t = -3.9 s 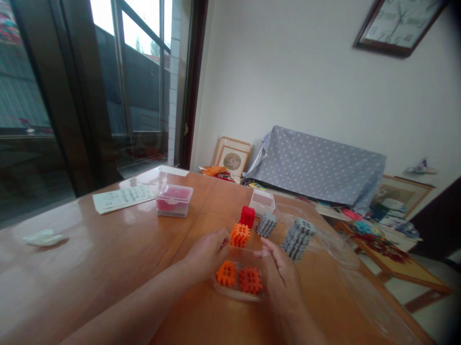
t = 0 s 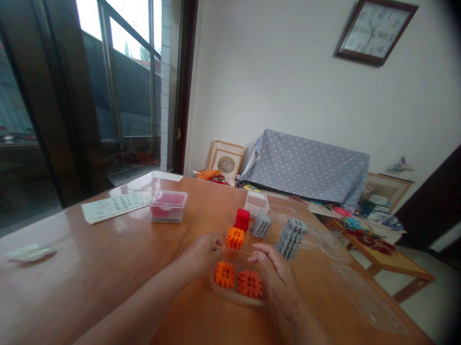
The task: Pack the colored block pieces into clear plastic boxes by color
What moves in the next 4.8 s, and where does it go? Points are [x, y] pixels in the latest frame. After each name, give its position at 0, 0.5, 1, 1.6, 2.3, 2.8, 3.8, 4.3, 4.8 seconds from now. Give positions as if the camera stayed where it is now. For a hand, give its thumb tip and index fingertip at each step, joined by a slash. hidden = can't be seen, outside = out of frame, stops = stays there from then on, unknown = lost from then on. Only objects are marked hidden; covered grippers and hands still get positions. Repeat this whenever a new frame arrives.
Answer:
orange waffle block: [236, 235] [236, 235] [236, 235] [236, 235] [236, 235] [236, 235] [235, 235] [238, 233] [228, 267]
right hand: [262, 254]/[254, 249] [240, 265]/[235, 260] [230, 268]/[234, 274] [260, 253]/[253, 263] [252, 258]/[252, 273] [254, 256]/[251, 252] [239, 243]/[240, 233] [242, 240]/[244, 230] [236, 279]/[237, 272]

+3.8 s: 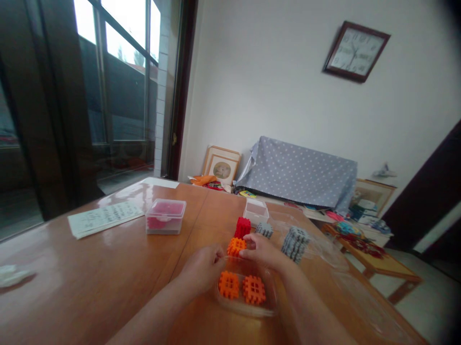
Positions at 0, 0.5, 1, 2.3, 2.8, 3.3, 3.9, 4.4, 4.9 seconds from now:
orange waffle block: [237, 245] [241, 243] [233, 282] [230, 282] [229, 282] [229, 282] [229, 282] [229, 282] hidden
orange waffle block: hidden hidden [237, 246] [237, 246] [237, 246] [237, 246] [237, 246] [240, 243] [232, 281]
right hand: [242, 254]/[242, 243] [246, 252]/[247, 241] [243, 296]/[243, 287] [236, 296]/[236, 285] [244, 278]/[242, 276] [247, 254]/[246, 244] [241, 256]/[240, 247] [245, 250]/[246, 239] [241, 294]/[241, 285]

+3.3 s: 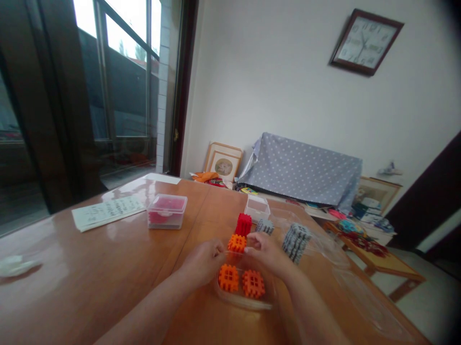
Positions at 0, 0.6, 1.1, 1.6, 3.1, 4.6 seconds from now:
orange waffle block: [238, 241] [238, 242] [241, 239] [232, 275] [225, 273] [225, 273]
left hand: [222, 255]/[222, 259] [221, 256]/[222, 259] [226, 255]/[222, 259] [228, 254]/[223, 259] [224, 246]/[217, 250] [241, 245]/[245, 236]
right hand: [248, 249]/[247, 240] [241, 251]/[240, 243] [246, 246]/[246, 235] [241, 288]/[241, 279] [266, 255]/[269, 268] [271, 247]/[271, 258]

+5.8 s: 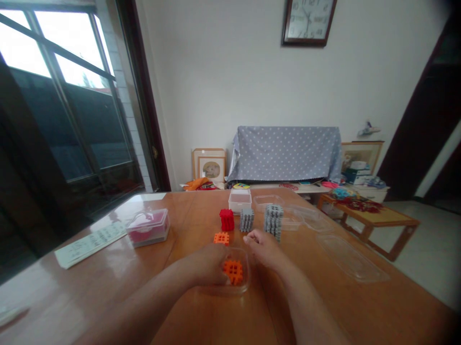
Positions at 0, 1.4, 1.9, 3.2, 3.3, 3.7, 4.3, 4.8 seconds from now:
orange waffle block: [222, 237] [221, 237] [223, 232] [232, 268] stops
left hand: [225, 282]/[233, 271] [216, 247]/[219, 240] [220, 242]/[221, 230] [227, 279]/[237, 267] unknown
right hand: [245, 239]/[247, 244] [245, 240]/[246, 245] [245, 241]/[246, 245] [244, 241]/[245, 246] [244, 241]/[246, 246] [245, 242]/[247, 247] [242, 253]/[242, 249] [245, 251]/[245, 254]

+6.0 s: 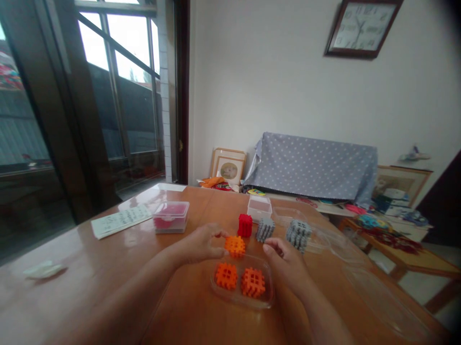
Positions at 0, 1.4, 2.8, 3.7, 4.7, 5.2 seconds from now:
orange waffle block: [236, 245] [250, 283] stops
orange waffle block: hidden [234, 246] [236, 244] [221, 276] stops
left hand: [225, 253]/[229, 239] [215, 264]/[221, 258] [218, 264]/[219, 262] stops
right hand: [265, 247]/[264, 247] [240, 270]/[239, 257] [241, 252]/[242, 243] [229, 290]/[232, 277] [242, 252]/[242, 237] [242, 258]/[239, 248]

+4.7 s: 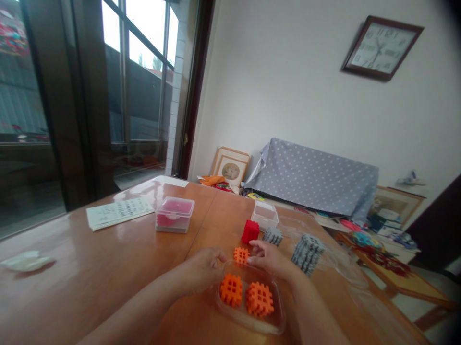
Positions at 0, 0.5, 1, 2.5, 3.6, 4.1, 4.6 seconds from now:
orange waffle block: [241, 255] [242, 254] [249, 249] [259, 296] [259, 296] [259, 296] hidden
orange waffle block: hidden hidden [242, 258] [242, 258] [242, 256] [250, 256] [231, 287]
right hand: [249, 262]/[248, 245] [249, 268]/[245, 256] [254, 262]/[253, 249] [271, 294]/[269, 277] [249, 268]/[246, 257] [256, 271]/[255, 254] [238, 305]/[239, 284]

